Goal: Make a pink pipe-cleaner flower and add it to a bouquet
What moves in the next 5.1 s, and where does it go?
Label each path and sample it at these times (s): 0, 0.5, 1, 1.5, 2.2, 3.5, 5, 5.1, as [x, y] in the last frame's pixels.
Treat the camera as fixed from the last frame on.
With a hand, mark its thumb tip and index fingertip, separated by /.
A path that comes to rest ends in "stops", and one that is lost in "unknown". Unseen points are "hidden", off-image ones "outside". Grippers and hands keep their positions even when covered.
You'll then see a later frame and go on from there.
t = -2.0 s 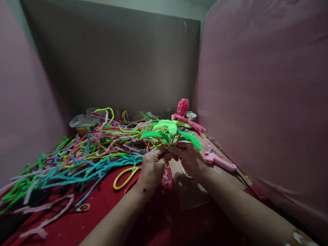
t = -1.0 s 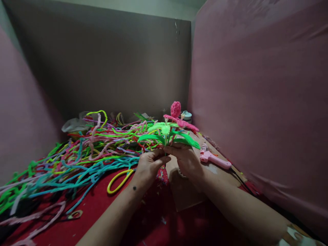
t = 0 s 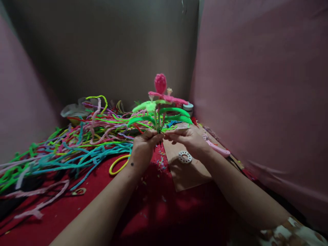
pink and green pipe-cleaner flower bouquet: [160, 109] [155, 110] [136, 105] [143, 108] [145, 108] [162, 117] [167, 119] [170, 119]
small round thread bobbin: [185, 157] [182, 158] [158, 131] [161, 137] [165, 137] [172, 145] hidden hidden
left hand: [164, 136]/[162, 141] [162, 134]/[159, 141] [150, 128]/[152, 129] [155, 131]/[158, 132] [157, 131]/[157, 135] [166, 137]/[163, 143] [171, 143]/[167, 146] [170, 143]/[166, 147]
right hand: [170, 137]/[165, 138] [182, 159]/[175, 149] [162, 135]/[159, 126] [164, 140]/[160, 136] [166, 140]/[161, 131] [167, 134]/[166, 141] [167, 138]/[167, 142] [167, 138]/[168, 142]

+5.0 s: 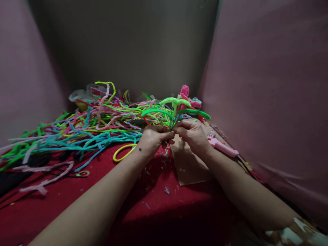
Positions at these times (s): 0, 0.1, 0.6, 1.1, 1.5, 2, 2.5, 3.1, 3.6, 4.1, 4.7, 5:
pink and green pipe-cleaner flower bouquet: [177, 109] [180, 110] [182, 109] [189, 106] [190, 107] [185, 104] [188, 104] [186, 105] [184, 105] [190, 107] [194, 101] [195, 101]
left hand: [178, 135]/[174, 138] [178, 135]/[173, 138] [177, 134]/[175, 137] [181, 131]/[183, 135] [178, 128]/[174, 135] [175, 124]/[170, 133] [177, 126]/[175, 132] [177, 126]/[176, 135] [175, 124]/[173, 134] [176, 126]/[175, 137] [180, 127]/[178, 139] [178, 130]/[180, 138]
right hand: [176, 129]/[175, 133] [175, 129]/[176, 133] [173, 128]/[176, 133] [177, 126]/[179, 130] [176, 126]/[175, 130] [171, 131]/[168, 129] [175, 126]/[174, 130] [182, 120]/[173, 126] [176, 130]/[172, 129] unknown

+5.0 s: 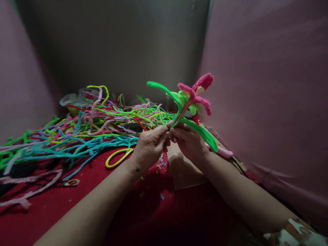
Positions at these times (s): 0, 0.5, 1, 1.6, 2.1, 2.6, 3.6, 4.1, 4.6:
pink and green pipe-cleaner flower bouquet: [187, 105] [184, 104] [185, 106] [183, 109] [181, 110] [183, 110] [186, 115] [182, 104] [180, 107]
left hand: [171, 133]/[174, 142] [171, 130]/[172, 141] [173, 141]/[172, 153] [173, 133]/[172, 147] [173, 129]/[172, 139] [174, 134]/[164, 140] [165, 134]/[167, 139] [173, 131]/[172, 137] [173, 132]/[174, 140]
right hand: [172, 130]/[174, 133] [173, 131]/[177, 134] [174, 139]/[166, 133] unknown

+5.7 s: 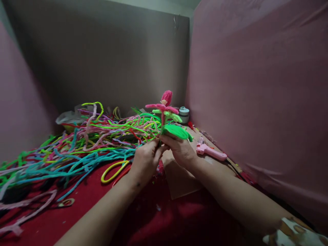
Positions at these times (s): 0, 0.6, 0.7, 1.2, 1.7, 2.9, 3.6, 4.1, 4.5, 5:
left hand: [166, 146]/[166, 149] [163, 140]/[164, 150] [163, 141]/[162, 150] [165, 144]/[167, 153] [160, 146]/[159, 148] [166, 146]/[165, 148] [163, 142]/[162, 148] [163, 143]/[164, 149] [160, 145]/[161, 150] [164, 143]/[163, 148]
right hand: [160, 137]/[159, 140] [161, 138]/[163, 146] [162, 138]/[164, 144] [162, 139]/[164, 148] [158, 141]/[158, 148] [161, 137]/[166, 147] [162, 140]/[163, 149] [162, 139]/[161, 145] [160, 141]/[158, 147] [162, 139]/[161, 148]

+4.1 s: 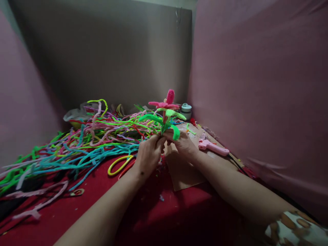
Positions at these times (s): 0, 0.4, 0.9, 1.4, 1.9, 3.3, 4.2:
pink and green pipe-cleaner flower bouquet: [166, 116] [167, 119] [166, 116] [167, 115] [164, 114] [168, 116] [173, 118]

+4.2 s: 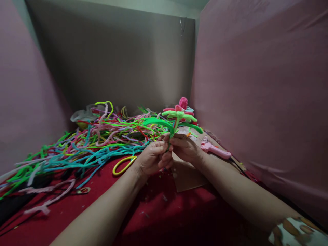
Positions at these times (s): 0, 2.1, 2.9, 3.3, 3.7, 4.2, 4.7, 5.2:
pink and green pipe-cleaner flower bouquet: [177, 121] [178, 119] [154, 113] [161, 121] [162, 124] [157, 120] [164, 122] [171, 128]
left hand: [171, 144]/[172, 151] [168, 150]/[171, 154] [157, 135]/[157, 142] [156, 140]/[154, 149] [157, 145]/[159, 150] [155, 141]/[155, 149] [162, 143]/[161, 146] [165, 148]/[166, 152]
right hand: [171, 141]/[166, 142] [169, 144]/[165, 147] [152, 128]/[149, 133] [153, 136]/[147, 140] [154, 138]/[150, 142] [157, 140]/[153, 143] [165, 141]/[165, 147] [171, 145]/[172, 151]

